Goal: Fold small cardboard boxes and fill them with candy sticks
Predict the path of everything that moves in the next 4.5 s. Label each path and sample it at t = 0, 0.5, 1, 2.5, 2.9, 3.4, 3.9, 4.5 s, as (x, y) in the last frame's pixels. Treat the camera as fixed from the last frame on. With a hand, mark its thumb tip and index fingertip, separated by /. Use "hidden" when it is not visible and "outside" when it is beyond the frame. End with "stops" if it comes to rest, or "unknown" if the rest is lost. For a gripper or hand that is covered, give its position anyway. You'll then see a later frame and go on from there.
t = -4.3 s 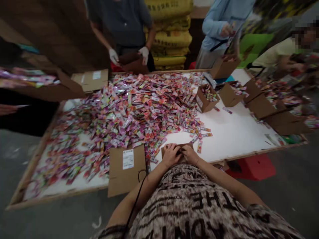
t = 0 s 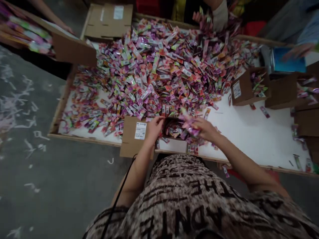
small cardboard box with white label: (175, 133) (181, 131) (193, 129) (250, 89) stops
small cardboard box with white label: (137, 137) (137, 137) (137, 137) (138, 137) (133, 139) (159, 133) (183, 140) (184, 142)
left hand: (165, 121)/(166, 118) (162, 130)/(162, 133) (181, 115)/(188, 118) (142, 133)/(130, 131) (114, 150)/(113, 152) (139, 132)/(135, 132) (172, 138)/(172, 133) (178, 144)/(179, 142)
right hand: (192, 131)/(190, 127) (172, 141)/(169, 126) (200, 145)/(195, 141) (195, 124)/(199, 126) (170, 115)/(173, 110) (176, 121)/(178, 120) (190, 135)/(196, 127) (188, 140)/(188, 141)

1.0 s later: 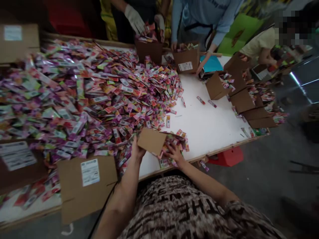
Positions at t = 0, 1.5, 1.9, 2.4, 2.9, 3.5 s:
small cardboard box with white label: (157, 143) (194, 90) stops
small cardboard box with white label: (88, 186) (92, 180) (83, 189) (111, 168) (150, 159) (151, 161)
left hand: (137, 133)/(149, 133) (95, 174)/(74, 180) (45, 226)/(45, 228) (77, 182)/(76, 181) (133, 164)/(132, 159) (142, 169)/(143, 165)
right hand: (169, 156)/(163, 154) (159, 136)/(164, 136) (124, 139)/(128, 131) (126, 147)/(130, 142) (154, 151)/(160, 139) (154, 158)/(154, 159)

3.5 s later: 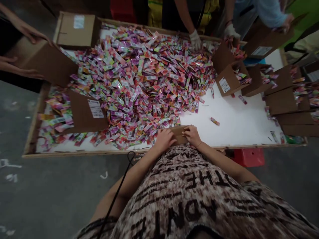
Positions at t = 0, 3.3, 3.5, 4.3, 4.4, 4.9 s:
small cardboard box with white label: (178, 135) hidden (181, 118) (180, 118) (185, 117) (181, 117)
right hand: (182, 133)/(181, 134) (180, 83)/(181, 85) (196, 84)/(199, 84) (182, 114)/(177, 113) (189, 112)/(184, 110) (191, 117)/(194, 114)

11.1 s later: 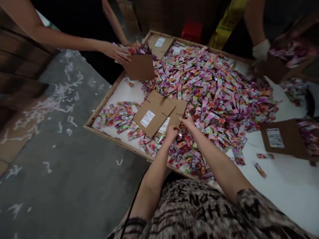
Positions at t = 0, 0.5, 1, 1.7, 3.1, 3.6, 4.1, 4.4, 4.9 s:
small cardboard box with white label: (173, 116) (217, 125) (235, 177) (242, 191) (237, 184) (166, 183) (191, 154) (203, 161) (195, 159)
left hand: (177, 133)/(179, 130) (173, 124)/(168, 119) (207, 150)/(200, 147) (227, 182)/(222, 169) (235, 197)/(243, 180) (164, 189)/(155, 180) (191, 165)/(184, 160) (199, 174)/(192, 166) (203, 165)/(196, 159)
right hand: (181, 119)/(183, 119) (231, 129)/(231, 123) (261, 184)/(258, 179) (243, 188)/(242, 174) (245, 178)/(244, 177) unknown

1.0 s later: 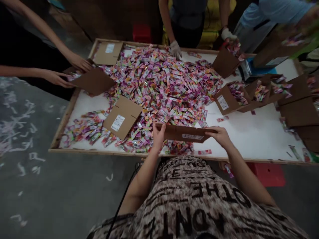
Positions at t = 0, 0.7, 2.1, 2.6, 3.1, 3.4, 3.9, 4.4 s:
small cardboard box with white label: (183, 133) (200, 145) (197, 143) (144, 166) (164, 137) (173, 138) (166, 139) (163, 137)
left hand: (164, 124)/(161, 125) (189, 144)/(185, 137) (200, 154)/(202, 138) (142, 171)/(136, 168) (165, 145)/(161, 145) (172, 148)/(168, 146) (174, 141)/(169, 139) (163, 147)/(149, 133)
right hand: (205, 132)/(205, 131) (204, 145)/(204, 136) (203, 137)/(203, 137) unknown

